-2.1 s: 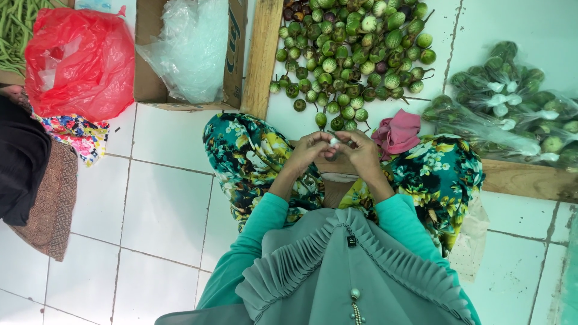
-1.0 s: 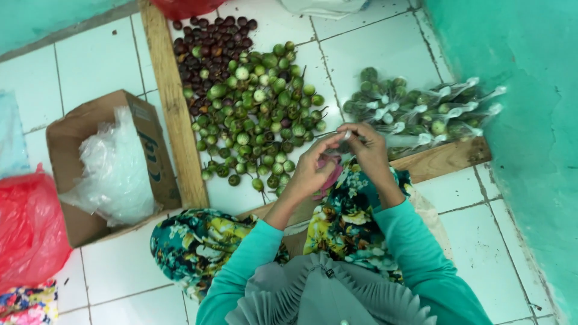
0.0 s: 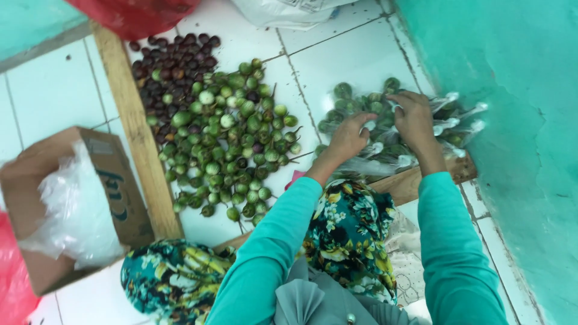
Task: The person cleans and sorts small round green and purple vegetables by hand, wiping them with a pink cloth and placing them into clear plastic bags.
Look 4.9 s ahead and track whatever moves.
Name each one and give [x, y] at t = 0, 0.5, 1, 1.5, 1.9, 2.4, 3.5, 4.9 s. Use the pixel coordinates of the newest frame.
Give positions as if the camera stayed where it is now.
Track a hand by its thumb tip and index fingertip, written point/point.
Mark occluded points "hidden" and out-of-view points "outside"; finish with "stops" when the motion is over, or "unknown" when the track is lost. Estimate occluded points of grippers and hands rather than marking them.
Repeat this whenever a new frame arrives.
pink cloth: [296, 179] [301, 190] [302, 195] [302, 195] [302, 195] [302, 195] [278, 196] [261, 245]
small clear plastic bag: hidden hidden hidden hidden hidden [114, 181] [179, 225] [179, 225]
left hand: [366, 128]/[378, 113] [289, 228]/[291, 216] [254, 242]/[259, 229] [93, 233]/[93, 224] [119, 191]/[114, 193] [89, 236]/[84, 237] [194, 123]/[192, 113] [203, 220]/[206, 208]
right hand: [399, 109]/[388, 98] [301, 214]/[290, 209] [262, 221]/[261, 215] [212, 262]/[213, 254] [235, 260]/[235, 253] [250, 232]/[249, 223] [288, 187]/[282, 169] [256, 232]/[256, 208]

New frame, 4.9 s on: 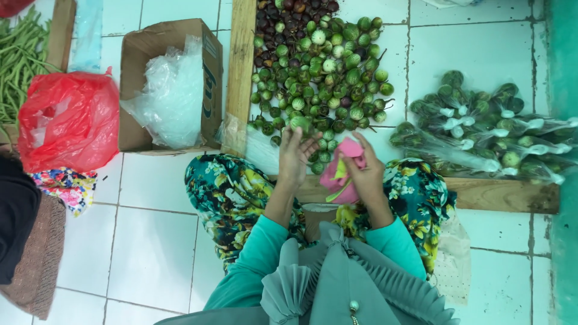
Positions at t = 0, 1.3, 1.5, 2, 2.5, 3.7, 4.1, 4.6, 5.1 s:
pink cloth: [343, 171] [368, 141] [338, 152] [330, 158] [345, 153] stops
small clear plastic bag: [250, 144] [250, 144] [250, 144] [250, 144] [250, 144] [252, 148] [250, 154] [245, 155] [239, 171]
small green eggplant: [299, 125] [343, 147] [341, 151] [337, 159] [333, 166] [318, 151] [305, 163] [304, 167] [281, 167]
left hand: [300, 128]/[300, 121] [340, 149]/[348, 153] [336, 153]/[342, 167] [331, 156]/[326, 147] [340, 173]/[333, 157] [291, 164]/[289, 165] [292, 170]/[290, 172] [294, 165]/[289, 179] [267, 160]/[267, 174]
right hand: [343, 157]/[354, 134] [378, 149]/[378, 139] [328, 162]/[337, 132] [331, 162]/[332, 143] [340, 149]/[346, 146] [329, 158]/[327, 159] [314, 167]/[314, 172] [309, 174]/[312, 174] [287, 164]/[284, 158]

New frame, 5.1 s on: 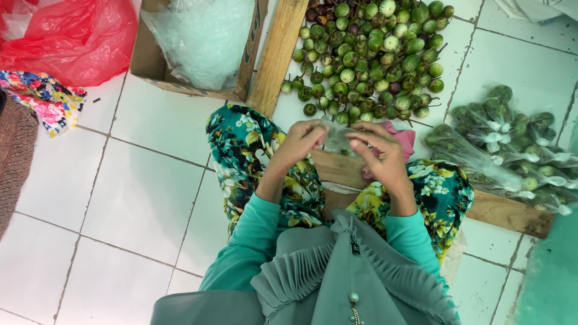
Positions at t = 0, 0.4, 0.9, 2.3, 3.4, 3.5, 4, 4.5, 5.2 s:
pink cloth: [397, 143] [383, 147] [377, 143] [366, 131] [407, 139] [406, 138] [392, 137] stops
small clear plastic bag: [335, 137] [280, 105] [284, 81] [284, 81] [284, 81] [284, 81] [284, 81] [284, 81] [277, 94]
small green eggplant: [337, 142] [288, 113] [292, 112] [292, 112] [292, 112] [292, 112] [292, 112] [285, 110] [276, 108]
small green eggplant: hidden hidden hidden hidden [382, 150] [380, 150] [347, 140] [316, 104] [296, 103]
left hand: [325, 130]/[321, 145] [267, 90]/[263, 96] [332, 107]/[345, 92] [353, 132]/[358, 136] [389, 144]/[385, 130] [386, 144]/[382, 130] [342, 132]/[343, 116] [263, 87]/[260, 74] [256, 71]/[253, 72]
right hand: [351, 140]/[348, 133] [386, 146]/[387, 133] [383, 143]/[382, 123] [359, 145]/[357, 131] [404, 132]/[420, 127] [408, 131]/[422, 126] [361, 127]/[358, 120] [310, 94]/[311, 98] [267, 60]/[275, 71]

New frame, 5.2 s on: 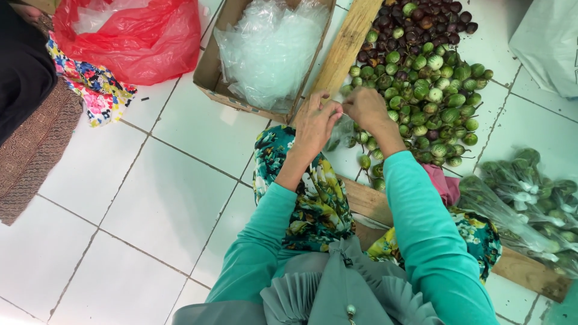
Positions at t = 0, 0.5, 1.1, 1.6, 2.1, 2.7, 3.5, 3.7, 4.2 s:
pink cloth: [442, 183] [442, 183] [427, 188] [461, 193] [471, 198] [438, 197] [449, 194] [425, 200] [415, 196]
small clear plastic bag: [340, 131] [337, 121] [313, 107] stops
small green eggplant: [349, 140] [337, 128] [323, 125] stops
small pale green eggplant: hidden hidden hidden hidden [418, 181] [410, 183] [399, 186] [381, 183] [368, 171]
left hand: [340, 112]/[337, 112] [336, 111]/[334, 110] [387, 143]/[395, 135] [400, 195]/[405, 190] [425, 183]/[412, 175] [414, 192]/[415, 185] [400, 179]/[398, 177] [381, 173]/[378, 174] [367, 159]/[361, 157]
right hand: [342, 100]/[349, 112] [392, 112]/[392, 106] [431, 197]/[426, 182] [478, 203]/[473, 180] [493, 213]/[487, 190] [450, 198]/[454, 186] [460, 189]/[458, 190] [428, 205]/[438, 200] [377, 165]/[375, 163]

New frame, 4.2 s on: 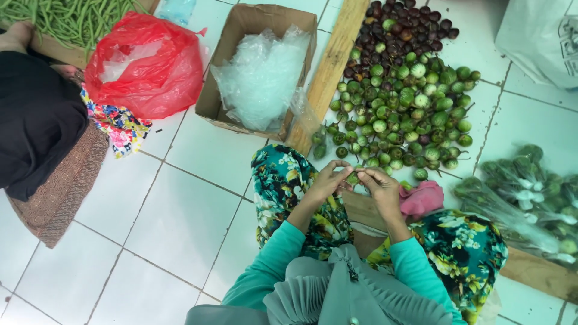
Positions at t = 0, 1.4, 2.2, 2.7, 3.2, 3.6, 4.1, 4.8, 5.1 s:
small clear plastic bag: [308, 122] [327, 150] [332, 160] [335, 160] [336, 161] [331, 159] [331, 150] [373, 132] [384, 135]
small pale green eggplant: [353, 178] [337, 119] [334, 139] [333, 140] [336, 148] hidden hidden [337, 146] [333, 152]
left hand: [351, 167]/[349, 166] [324, 147]/[315, 150] [329, 146]/[323, 148] [322, 137]/[321, 143] [323, 137]/[323, 141] [323, 135]/[322, 137] [320, 131]/[316, 131] [326, 172]/[348, 140] [331, 184]/[334, 165]
right hand: [359, 172]/[357, 170] [352, 112]/[347, 110] [330, 146]/[336, 144] [346, 135]/[342, 136] [345, 140]/[346, 141] [333, 138]/[333, 138] [329, 151]/[336, 148] [381, 125]/[382, 109] [406, 125]/[413, 112]

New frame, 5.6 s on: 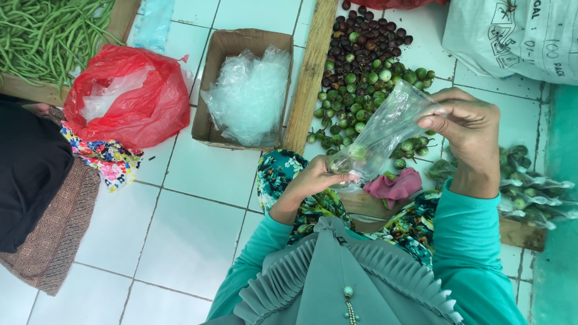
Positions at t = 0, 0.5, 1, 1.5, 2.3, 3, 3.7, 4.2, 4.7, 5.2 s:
small clear plastic bag: [380, 133] [374, 138] [364, 147] [363, 155] [350, 159] [355, 163] [353, 159] [357, 169] [375, 173] [373, 179]
small pale green eggplant: [357, 153] [336, 166] [336, 171] hidden hidden hidden hidden hidden hidden hidden
left hand: [355, 178]/[361, 168] [346, 181]/[352, 152] [349, 188]/[353, 144] [358, 180]/[358, 160] [362, 191]/[358, 169] [352, 159]/[357, 153] [346, 153]/[346, 151] [366, 190]/[373, 153] [377, 205]/[386, 198] [375, 203]/[384, 208]
right hand: [420, 121]/[423, 114] [407, 129]/[410, 123] [398, 139]/[399, 128] [381, 160]/[375, 140] [351, 166]/[360, 158] [359, 164]/[368, 148] [366, 158]/[365, 153] [377, 161]/[378, 157] [406, 143]/[402, 141] [394, 154]/[392, 150]

